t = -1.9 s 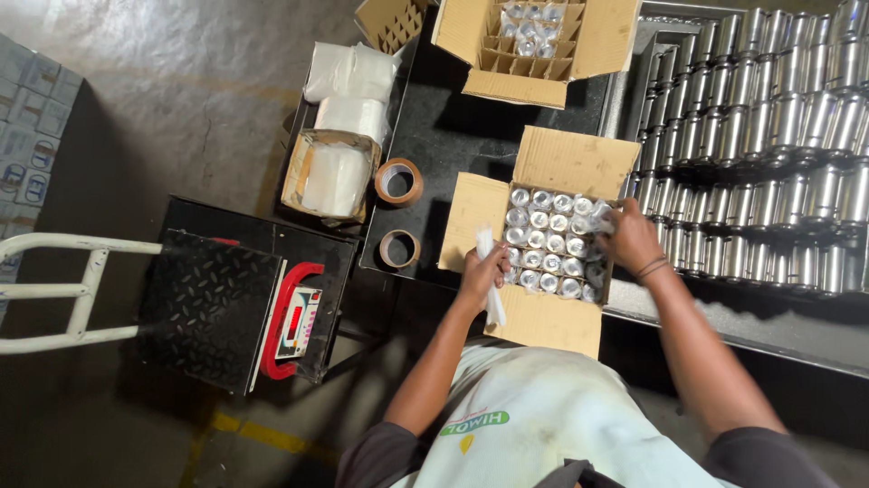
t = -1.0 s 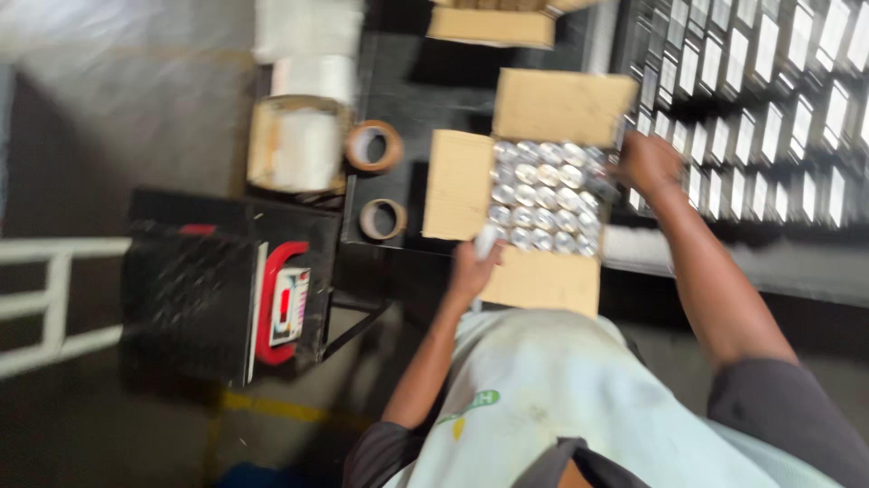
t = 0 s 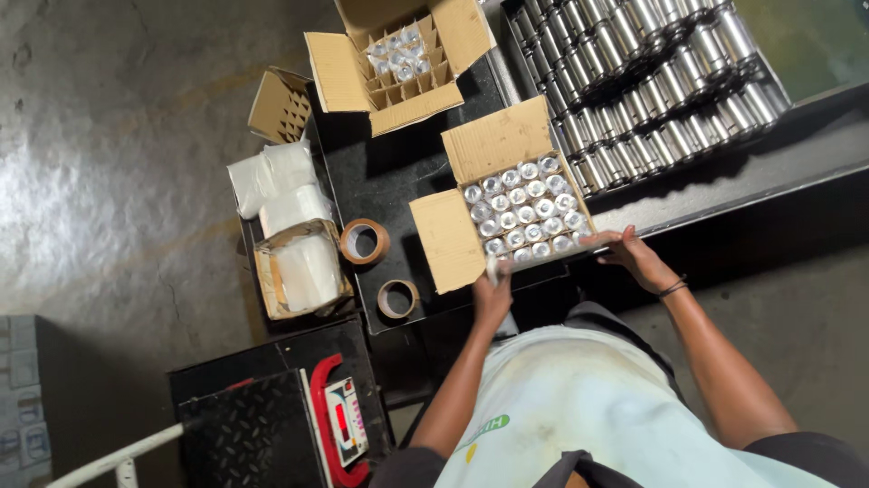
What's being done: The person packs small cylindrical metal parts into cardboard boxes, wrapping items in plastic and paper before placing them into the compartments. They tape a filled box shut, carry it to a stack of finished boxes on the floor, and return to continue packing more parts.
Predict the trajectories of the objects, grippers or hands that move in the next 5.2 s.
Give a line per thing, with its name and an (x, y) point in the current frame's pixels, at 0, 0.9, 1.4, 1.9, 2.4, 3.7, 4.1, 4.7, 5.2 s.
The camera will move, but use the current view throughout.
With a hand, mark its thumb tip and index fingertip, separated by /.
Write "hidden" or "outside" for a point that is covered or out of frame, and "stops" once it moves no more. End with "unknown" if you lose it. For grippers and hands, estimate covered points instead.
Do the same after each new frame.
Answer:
white cardboard box full of metal parts: (523, 210) (504, 269) (513, 268) (510, 263) (516, 257) (512, 265) stops
thin brown tape roll: (396, 300) (396, 300) (396, 300) (396, 300) (393, 301) (533, 253) hidden hidden hidden
bunch of small plastic bags: (497, 275) (420, 271) (456, 303) (466, 303) hidden (532, 295) (508, 292) (509, 326) (510, 351)
left hand: (507, 265)/(501, 265) (460, 281)/(393, 264) (498, 270)/(493, 239) (500, 267)/(492, 243) (534, 285)/(524, 255) (534, 285)/(515, 265) (536, 272)/(502, 271) (527, 320)/(511, 316) (533, 327)/(526, 327)
right hand: (615, 224)/(580, 236) (528, 277)/(520, 245) (541, 296)/(538, 255) (532, 308)/(519, 234) (397, 300)/(381, 278) (515, 230)/(519, 227) (494, 227)/(492, 224) (457, 232)/(479, 227) (513, 345)/(519, 339)

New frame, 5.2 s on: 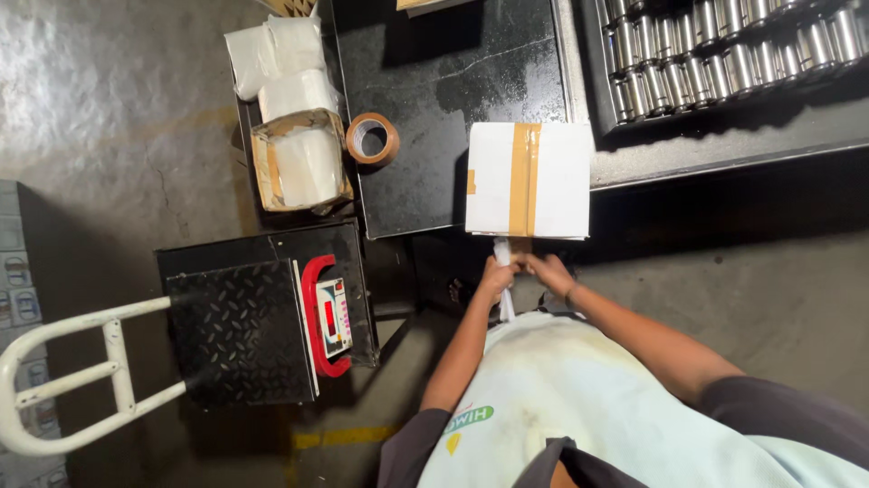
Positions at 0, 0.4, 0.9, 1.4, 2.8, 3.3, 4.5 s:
white cardboard box full of metal parts: (528, 179) (528, 179) (528, 179) (528, 179) (283, 345) (273, 339) (552, 411)
thin brown tape roll: hidden (509, 258) (404, 189) (391, 193) stops
bunch of small plastic bags: (504, 275) (445, 281) (402, 331) (422, 287) (339, 431) (289, 445) (624, 419)
left hand: (531, 254)/(524, 254) (454, 276)/(450, 270) (414, 319)/(417, 319) (435, 272)/(436, 275) (299, 396)/(292, 394) (278, 423)/(274, 421) (613, 420)/(607, 415)
right hand: (508, 269)/(515, 265) (488, 262)/(495, 254) (398, 223)/(388, 205) (795, 157)/(663, 102) (229, 274)/(241, 279) (317, 238)/(314, 234) outside

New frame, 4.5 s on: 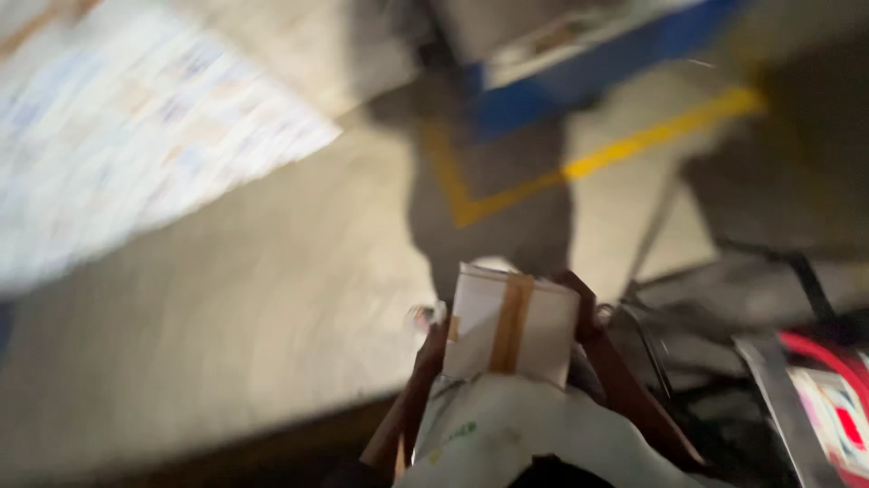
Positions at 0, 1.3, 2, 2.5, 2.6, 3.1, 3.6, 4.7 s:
white cardboard box full of metal parts: (511, 328) (19, 247) outside outside outside hidden hidden hidden
bunch of small plastic bags: (434, 314) hidden hidden (247, 269) (289, 249) (424, 190) (514, 269) outside
left hand: (445, 314)/(447, 309) (75, 301)/(90, 285) (56, 158)/(65, 167) (229, 276)/(242, 273) (271, 257)/(283, 257) (409, 204)/(412, 201) (505, 286)/(505, 277) outside
right hand: (565, 275)/(547, 269) outside outside outside outside (262, 276)/(269, 281) (368, 362)/(361, 349) outside

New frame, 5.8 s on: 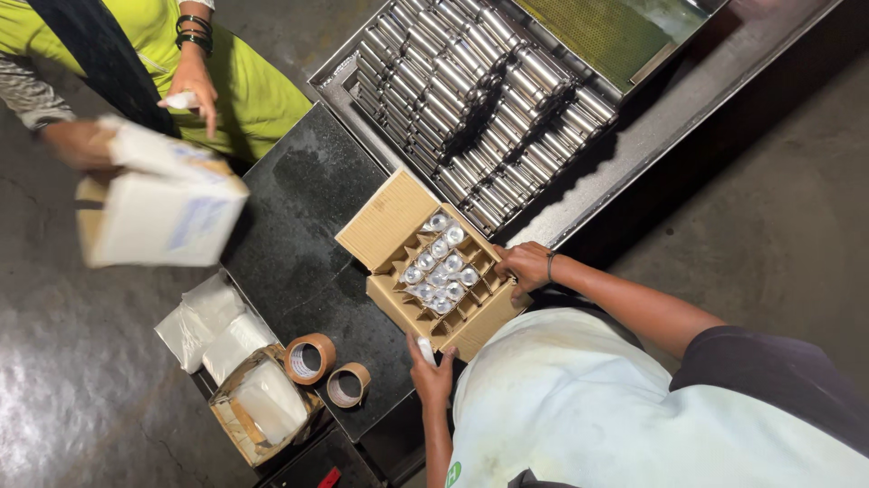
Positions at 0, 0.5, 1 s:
bunch of small plastic bags: (426, 352) (406, 366) (449, 327)
left hand: (454, 348)/(406, 331) (420, 340)/(396, 332) (435, 306)/(431, 295)
right hand: (517, 302)/(510, 280) (490, 277)/(485, 267) (464, 304)/(468, 295)

